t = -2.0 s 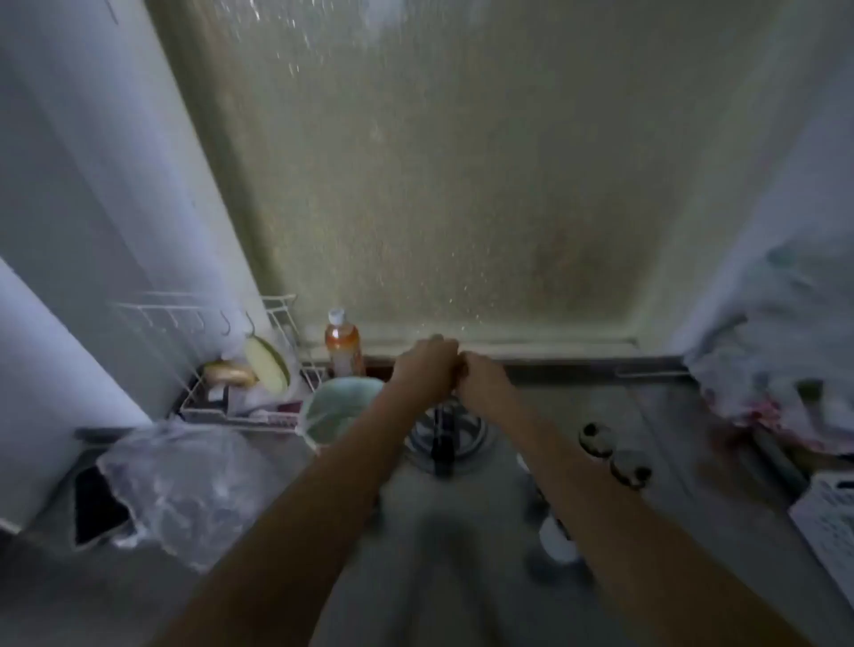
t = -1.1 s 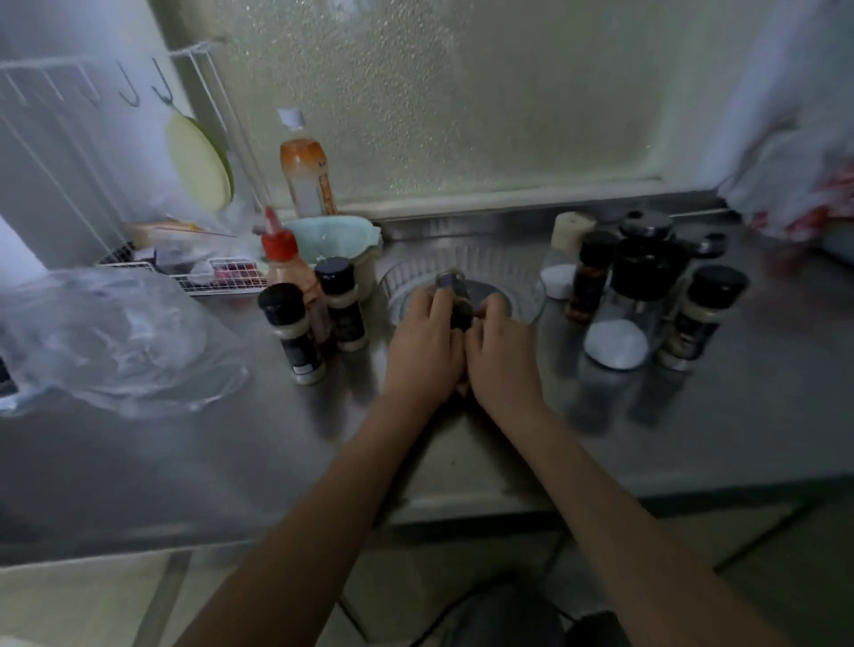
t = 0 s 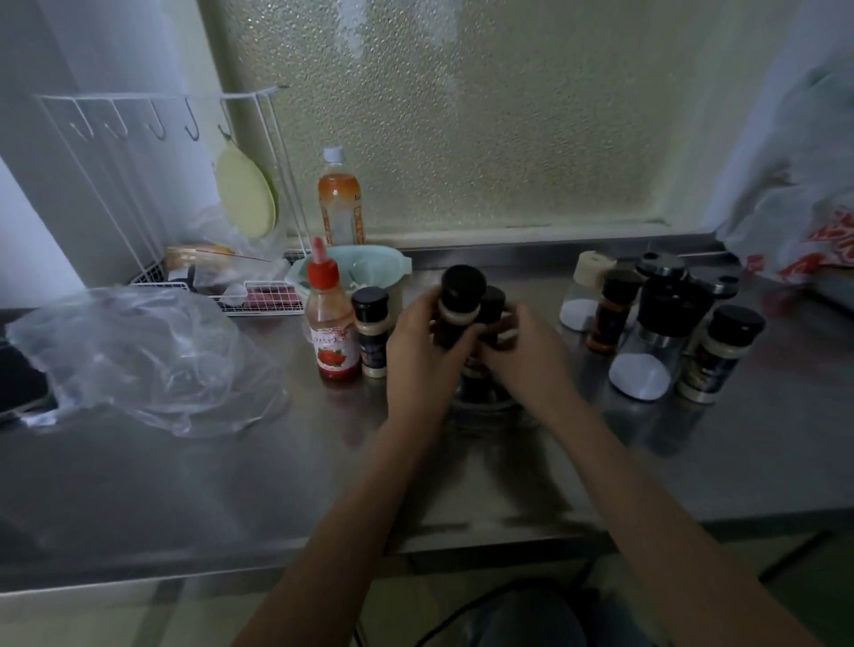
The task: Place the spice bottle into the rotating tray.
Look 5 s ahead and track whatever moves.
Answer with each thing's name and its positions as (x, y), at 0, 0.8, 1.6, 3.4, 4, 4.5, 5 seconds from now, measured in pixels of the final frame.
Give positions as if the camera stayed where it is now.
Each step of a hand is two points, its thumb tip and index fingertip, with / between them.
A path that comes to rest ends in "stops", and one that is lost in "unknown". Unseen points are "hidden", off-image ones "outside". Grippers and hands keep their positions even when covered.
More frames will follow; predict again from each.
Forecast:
red-capped sauce bottle: (331, 324) (327, 308) (386, 292) (430, 313) stops
black-topped salt grinder: (655, 344) (658, 332) (572, 315) (533, 328) stops
black-capped spice jar with red-black label: (488, 331) (482, 331) (482, 331) (491, 315) (495, 310) (493, 301) (493, 301)
black-capped pale spice jar: (455, 313) (446, 334) (446, 334) (467, 306) (449, 283) (457, 276) (457, 276)
black-capped pale spice jar: (372, 332) (372, 332) (372, 332) (372, 332) (372, 332) (372, 332) (362, 316)
left hand: (478, 324)/(449, 288) (346, 328)/(294, 339) (425, 314)/(383, 299) (454, 321)/(458, 299) (440, 265)/(445, 263) (349, 253)/(355, 232) (391, 309)/(354, 285)
right hand: (470, 334)/(489, 303) (621, 330)/(704, 329) (552, 325)/(586, 302) (540, 314)/(539, 323) (510, 280)/(480, 270) (524, 272)/(501, 263) (684, 298)/(704, 272)

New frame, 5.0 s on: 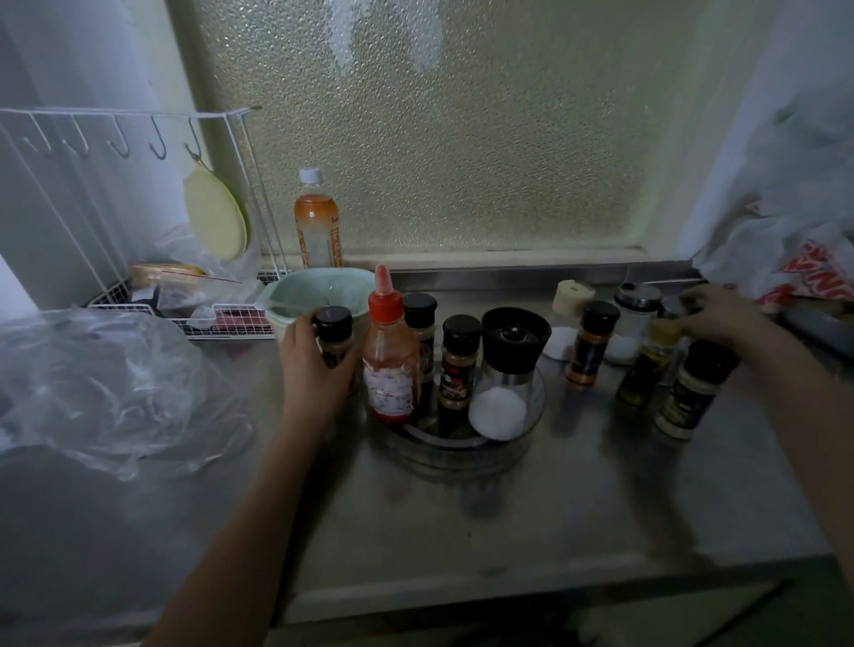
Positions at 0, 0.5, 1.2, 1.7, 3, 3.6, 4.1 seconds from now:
clear round rotating tray: (456, 420) (456, 420) (456, 420) (467, 419) (475, 422) (465, 427) (469, 432)
black-capped pale spice jar: (335, 347) (320, 370) (435, 368) (401, 367) (466, 310) stops
small yellow-capped oil bottle: (649, 363) (649, 363) (649, 363) (649, 363) hidden (517, 368) (490, 394)
steel-lidded glass jar of brown spice: (686, 315) (612, 253) (540, 331) (434, 379) stops
left hand: (366, 339)/(328, 313) (366, 360)/(302, 323) (455, 371)/(425, 326) (411, 384)/(384, 342) (424, 390)/(411, 368) (380, 401)/(380, 372) (385, 389)/(387, 370)
right hand: (663, 330)/(683, 303) (599, 244)/(624, 196) (527, 328)/(525, 288) (529, 346)/(523, 307) (610, 331)/(634, 302) (503, 385)/(520, 350) (587, 328)/(626, 299)

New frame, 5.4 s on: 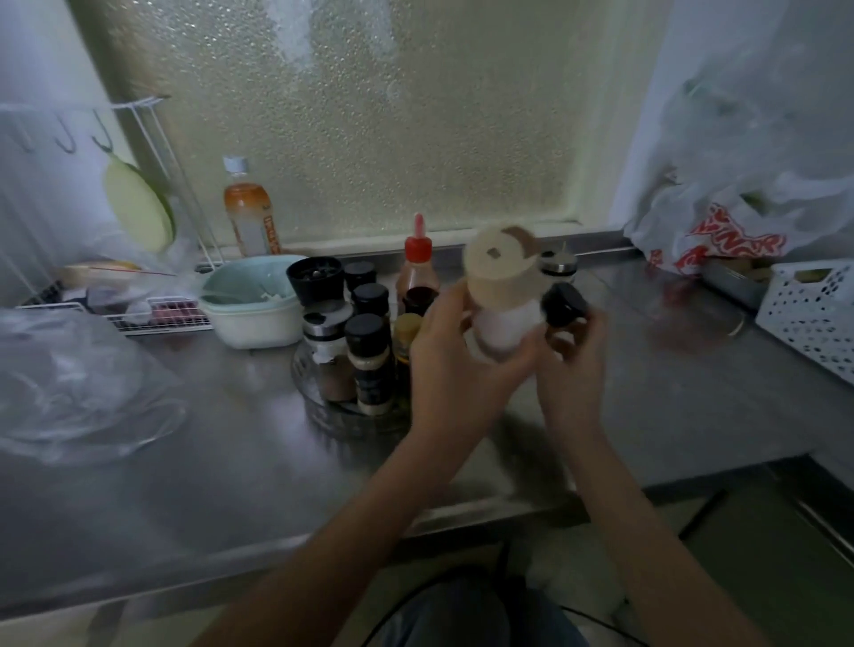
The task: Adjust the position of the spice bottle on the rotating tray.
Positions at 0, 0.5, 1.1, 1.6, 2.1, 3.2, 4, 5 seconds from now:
clear round rotating tray: (367, 387) (367, 387) (367, 387) (367, 387) (371, 381) (329, 411) stops
black-capped orange spice jar: (563, 317) (436, 337) (428, 345) (412, 292) stops
beige-capped salt shaker: (504, 293) (311, 347) (325, 345) (319, 351) (372, 376) hidden (318, 374) (297, 380)
steel-lidded glass jar of white seasoning: (556, 271) (556, 271) (556, 271) (556, 271) (541, 287) (335, 368) (287, 337) (287, 337)
left hand: (539, 328)/(493, 282) (345, 368)/(315, 345) (338, 364)/(322, 342) (332, 388)/(318, 344) (335, 385)/(357, 379) (348, 393)/(332, 373) (354, 394)/(317, 347) (319, 386)/(285, 344)
right hand: (530, 324)/(559, 303) (431, 335)/(445, 307) (422, 365)/(441, 336) (543, 277)/(577, 257) (516, 279)/(552, 264) (300, 379)/(342, 306) (303, 365)/(313, 308) (336, 328)/(352, 287)

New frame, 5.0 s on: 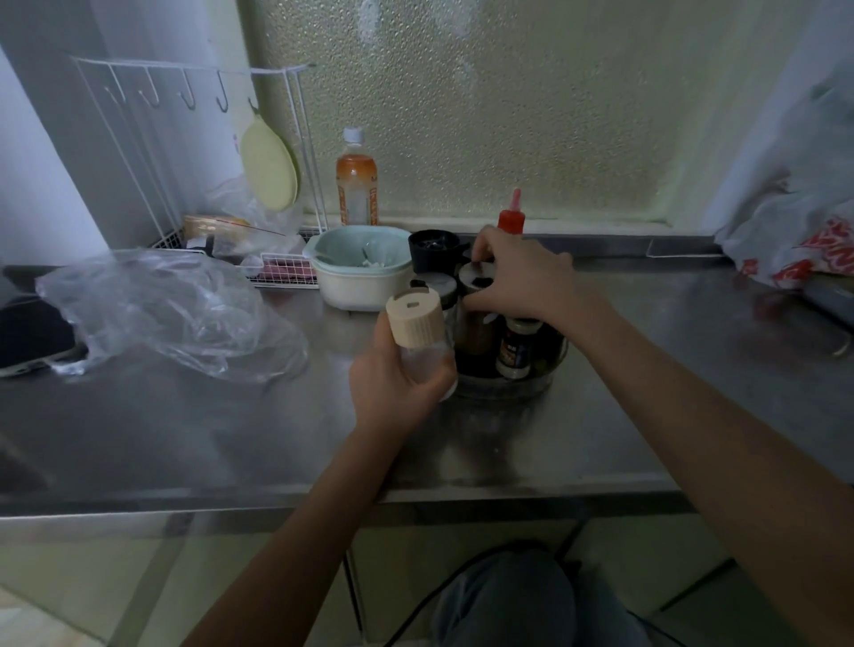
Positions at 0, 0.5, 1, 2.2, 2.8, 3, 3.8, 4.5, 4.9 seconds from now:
black-capped spice jar with dark blue label: (518, 344) (518, 344) (518, 344) (518, 344) (433, 301) (441, 319) (500, 209) (482, 228) (460, 257)
small yellow-capped oil bottle: (573, 288) (573, 288) (573, 288) (573, 288) (573, 288) (573, 288) (573, 288) (573, 288) (460, 314)
beige-capped salt shaker: (422, 340) (396, 330) (402, 332) (408, 332) (400, 332) (372, 318) (433, 308) (427, 288) (427, 288)
steel-lidded glass jar of brown spice: (478, 307) (482, 326) (472, 346) (432, 259) stops
left hand: (448, 348)/(411, 306) (425, 332)/(390, 303) (433, 333)/(393, 303) (439, 334)/(396, 302) (431, 333)/(388, 301) (410, 308)/(365, 287) (459, 318)/(429, 283) (503, 354)/(469, 334) (480, 338)/(443, 313)
right hand: (459, 297)/(475, 260) (457, 316)/(472, 270) (466, 294)/(478, 277) (488, 295)/(518, 246) (412, 295)/(429, 250) (417, 307)/(430, 264) (488, 178)/(528, 174) (456, 206)/(498, 186) (433, 267)/(472, 243)

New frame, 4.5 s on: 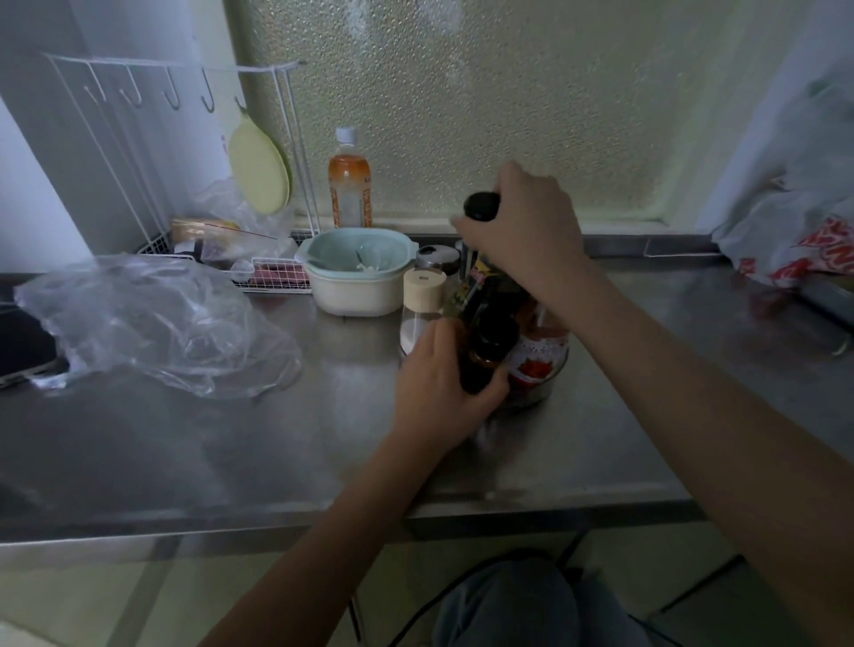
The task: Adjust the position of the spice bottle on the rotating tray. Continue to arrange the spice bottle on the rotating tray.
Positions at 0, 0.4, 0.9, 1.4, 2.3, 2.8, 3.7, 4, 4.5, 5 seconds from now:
red-capped sauce bottle: (540, 340) (540, 340) (540, 340) (540, 340) (581, 309) (479, 320) (463, 311) (473, 311) (471, 314) (464, 310)
black-capped spice jar with red-black label: hidden hidden hidden hidden (560, 285) (560, 285) (561, 316) (512, 338) stops
black-capped pale spice jar: hidden hidden hidden hidden (499, 308) hidden hidden hidden (516, 313) (517, 332)
black-capped spice jar with dark blue label: (480, 233) (458, 263) (469, 281) (485, 282) stops
black-capped orange spice jar: (487, 347) (487, 347) (487, 347) (490, 346) (497, 319) stops
small yellow-capped oil bottle: (475, 293) (460, 324) (475, 340) (402, 313) (449, 321) (437, 335) (428, 341) (437, 342) (435, 347) (427, 346)
left hand: (503, 363)/(468, 343) (479, 346)/(440, 321) (482, 360)/(451, 350) (427, 329)/(411, 331) (464, 349)/(442, 322) (490, 352)/(455, 316) (478, 341)/(434, 314) (481, 345)/(449, 316) (477, 349)/(441, 328) (470, 344)/(433, 329)
right hand: (453, 210)/(496, 189) (430, 274)/(470, 248) (462, 276)/(465, 244) (470, 357)/(482, 295) (543, 317)/(582, 308) (503, 327)/(498, 291) (538, 319)/(564, 298) (487, 349)/(504, 321) (512, 336)/(518, 307) (528, 351)/(518, 320)

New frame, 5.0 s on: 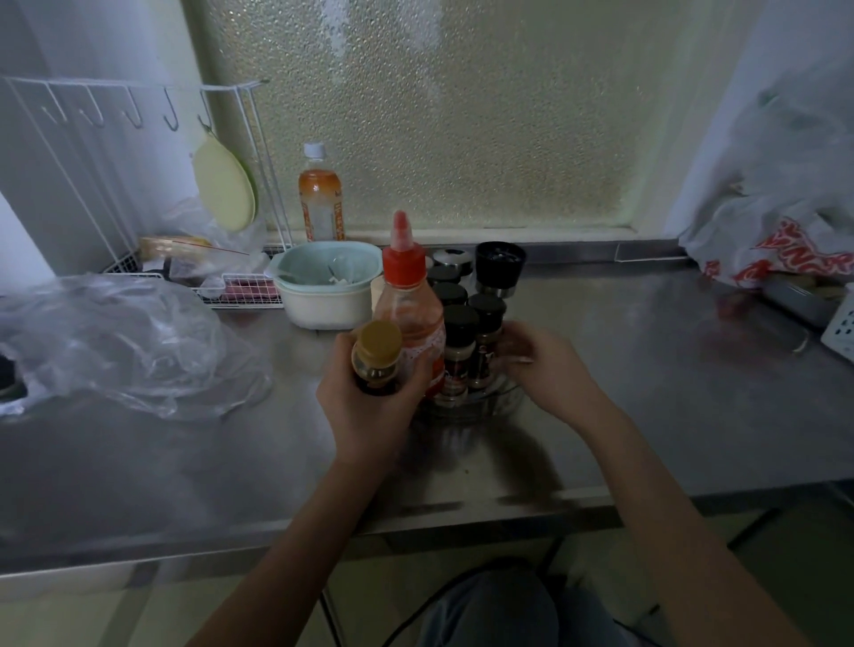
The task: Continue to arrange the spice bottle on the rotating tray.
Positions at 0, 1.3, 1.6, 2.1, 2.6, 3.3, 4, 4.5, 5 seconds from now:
clear round rotating tray: (462, 387) (463, 367) (456, 373) stops
red-capped sauce bottle: (410, 323) (526, 294) stops
black-capped pale spice jar: (484, 340) (488, 317) (488, 317) (481, 312) (475, 299) (475, 289) stops
small yellow-capped oil bottle: (378, 359) (463, 398) (465, 396) (457, 389) (460, 392) (508, 353) (482, 328) stops
left hand: (431, 354)/(393, 341) (486, 406)/(461, 400) (484, 406)/(465, 397) (473, 403)/(454, 400) (473, 406)/(459, 400) (487, 407)/(460, 388) (450, 375)/(414, 369) (457, 377)/(441, 394) (464, 387)/(444, 400)
right hand: (496, 359)/(487, 328) (522, 319)/(549, 296) (492, 333)/(493, 274) (471, 336)/(477, 282) (471, 336)/(491, 270) (498, 347)/(511, 328) (476, 362)/(492, 338) (478, 361)/(481, 355) (486, 317)/(503, 284)

